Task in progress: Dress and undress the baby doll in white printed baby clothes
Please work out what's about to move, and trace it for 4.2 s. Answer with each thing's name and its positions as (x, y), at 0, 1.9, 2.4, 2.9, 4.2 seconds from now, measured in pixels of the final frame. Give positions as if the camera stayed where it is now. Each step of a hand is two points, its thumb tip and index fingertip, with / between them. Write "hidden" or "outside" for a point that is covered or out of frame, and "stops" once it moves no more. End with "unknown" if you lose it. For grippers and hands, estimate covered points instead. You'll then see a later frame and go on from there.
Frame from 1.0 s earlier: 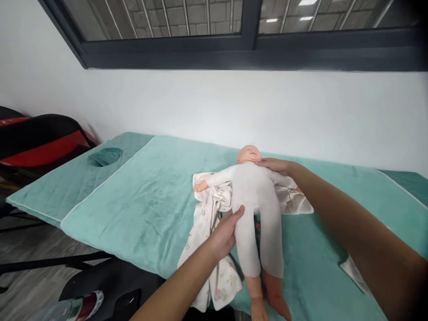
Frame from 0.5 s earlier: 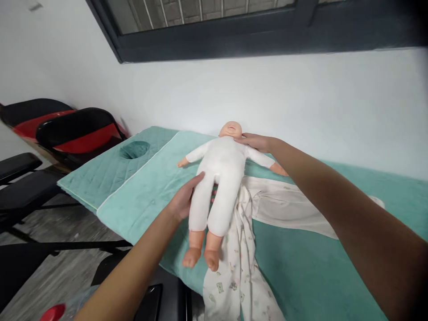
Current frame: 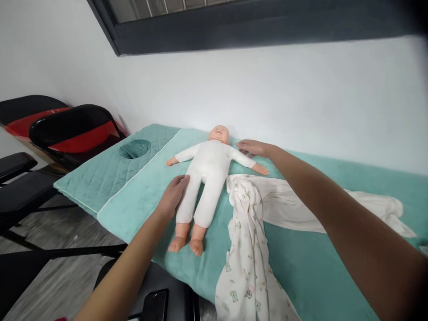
white printed baby shirt: (381, 212) (381, 212) outside outside outside
right hand: (235, 144)/(236, 149) outside outside outside unknown

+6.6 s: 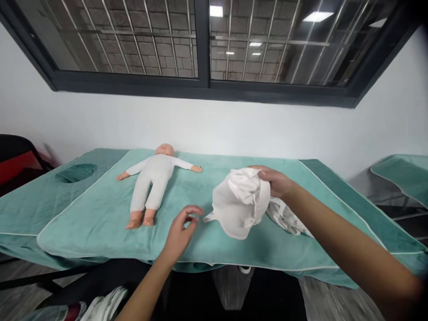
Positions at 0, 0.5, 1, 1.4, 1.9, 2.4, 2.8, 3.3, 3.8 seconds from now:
white printed baby shirt: (241, 202) (240, 220) (240, 219) (216, 218) (225, 199) (231, 200) (228, 204) (223, 194) (223, 192)
left hand: (203, 218)/(207, 211) (222, 204)/(220, 206) (234, 198)/(247, 186) (228, 200)/(230, 190) (215, 178)/(209, 180) (197, 184)/(202, 184) (202, 182)/(196, 180) (209, 175)/(206, 174) (201, 171)/(199, 173)
right hand: (259, 173)/(245, 177) (265, 203)/(263, 199) (247, 195)/(238, 189) (242, 189)/(246, 189) (247, 184)/(257, 183) (261, 182)/(253, 184) (255, 180)/(257, 184) (239, 174)/(238, 172) (247, 178)/(249, 181)

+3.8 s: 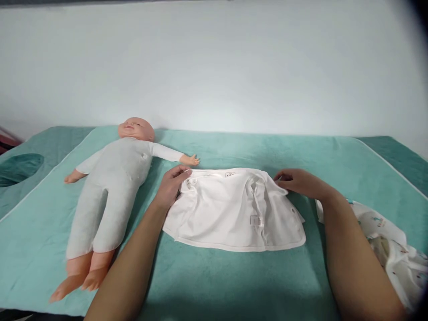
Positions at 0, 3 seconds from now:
white printed baby shirt: (233, 210) (230, 195)

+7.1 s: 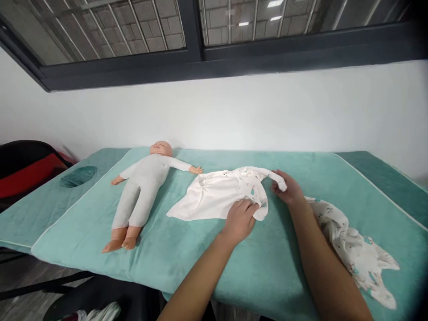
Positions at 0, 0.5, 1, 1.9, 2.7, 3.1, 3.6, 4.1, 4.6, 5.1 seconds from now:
white printed baby shirt: (221, 193) (225, 197) (230, 198) (242, 197) (241, 196) (242, 197) (243, 199) (235, 197) (231, 196) (228, 196)
left hand: (254, 216)/(261, 209) (261, 217)/(265, 201) (204, 197)/(208, 193) (208, 215)/(215, 210) (199, 209)/(203, 208) (239, 229)/(249, 225) (211, 204)/(212, 209) (188, 182)/(190, 187) (214, 204)/(215, 197) (212, 220)/(215, 217)
right hand: (276, 172)/(274, 174) (268, 177)/(266, 177) (257, 183)/(258, 177) (214, 190)/(217, 187) (225, 185)/(224, 182) (232, 178)/(221, 181) (226, 185)/(225, 178) (223, 185)/(222, 187) (228, 191)/(225, 191) (241, 206)/(242, 207)

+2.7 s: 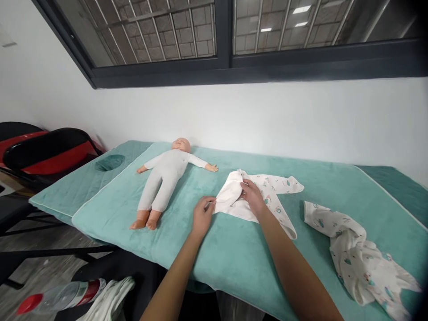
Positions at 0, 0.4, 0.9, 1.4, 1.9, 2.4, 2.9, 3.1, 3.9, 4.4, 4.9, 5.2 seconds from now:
white printed baby shirt: (254, 196) (255, 196) (256, 199) (248, 196) (244, 195) (242, 194) (241, 196) (240, 197) (244, 202) (244, 202) (244, 202) (241, 202)
left hand: (215, 202)/(218, 202) (254, 224)/(264, 221) (226, 199)/(226, 203) (208, 176)/(209, 181) (228, 200)/(230, 193) (226, 214)/(229, 212) (220, 213)/(225, 210) (221, 219)/(225, 217) (248, 181)/(251, 171) (250, 183)/(252, 181) (250, 185)/(253, 182) (266, 230)/(263, 221)
right hand: (241, 183)/(240, 181) (248, 177)/(237, 179) (242, 183)/(241, 177) (239, 183)/(237, 185) (242, 189)/(239, 189) (254, 205)/(256, 206) (273, 226)/(272, 222) (275, 231)/(275, 228) (302, 182)/(306, 181) (275, 184)/(273, 177) stops

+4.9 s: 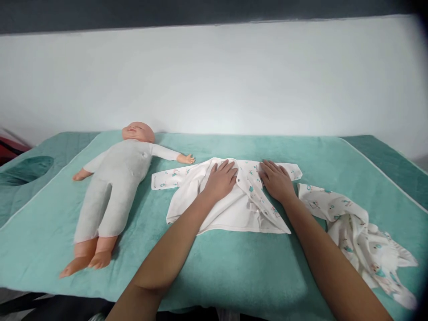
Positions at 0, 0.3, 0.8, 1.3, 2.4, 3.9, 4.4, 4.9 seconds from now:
baby doll: (120, 173) (120, 173) (120, 173) (120, 173) (134, 181) (232, 210) (236, 208) (232, 210)
left hand: (235, 177)/(239, 172) (261, 233)/(256, 221) (256, 223)/(261, 224) (138, 214)/(145, 203) (105, 197)/(126, 189) (212, 229)/(221, 215) (212, 230)/(220, 218) (211, 235)/(218, 219)
right hand: (261, 172)/(259, 163) (262, 172)/(259, 164) (262, 173)/(260, 165) (259, 181)/(256, 178) (142, 140)/(142, 146) unknown

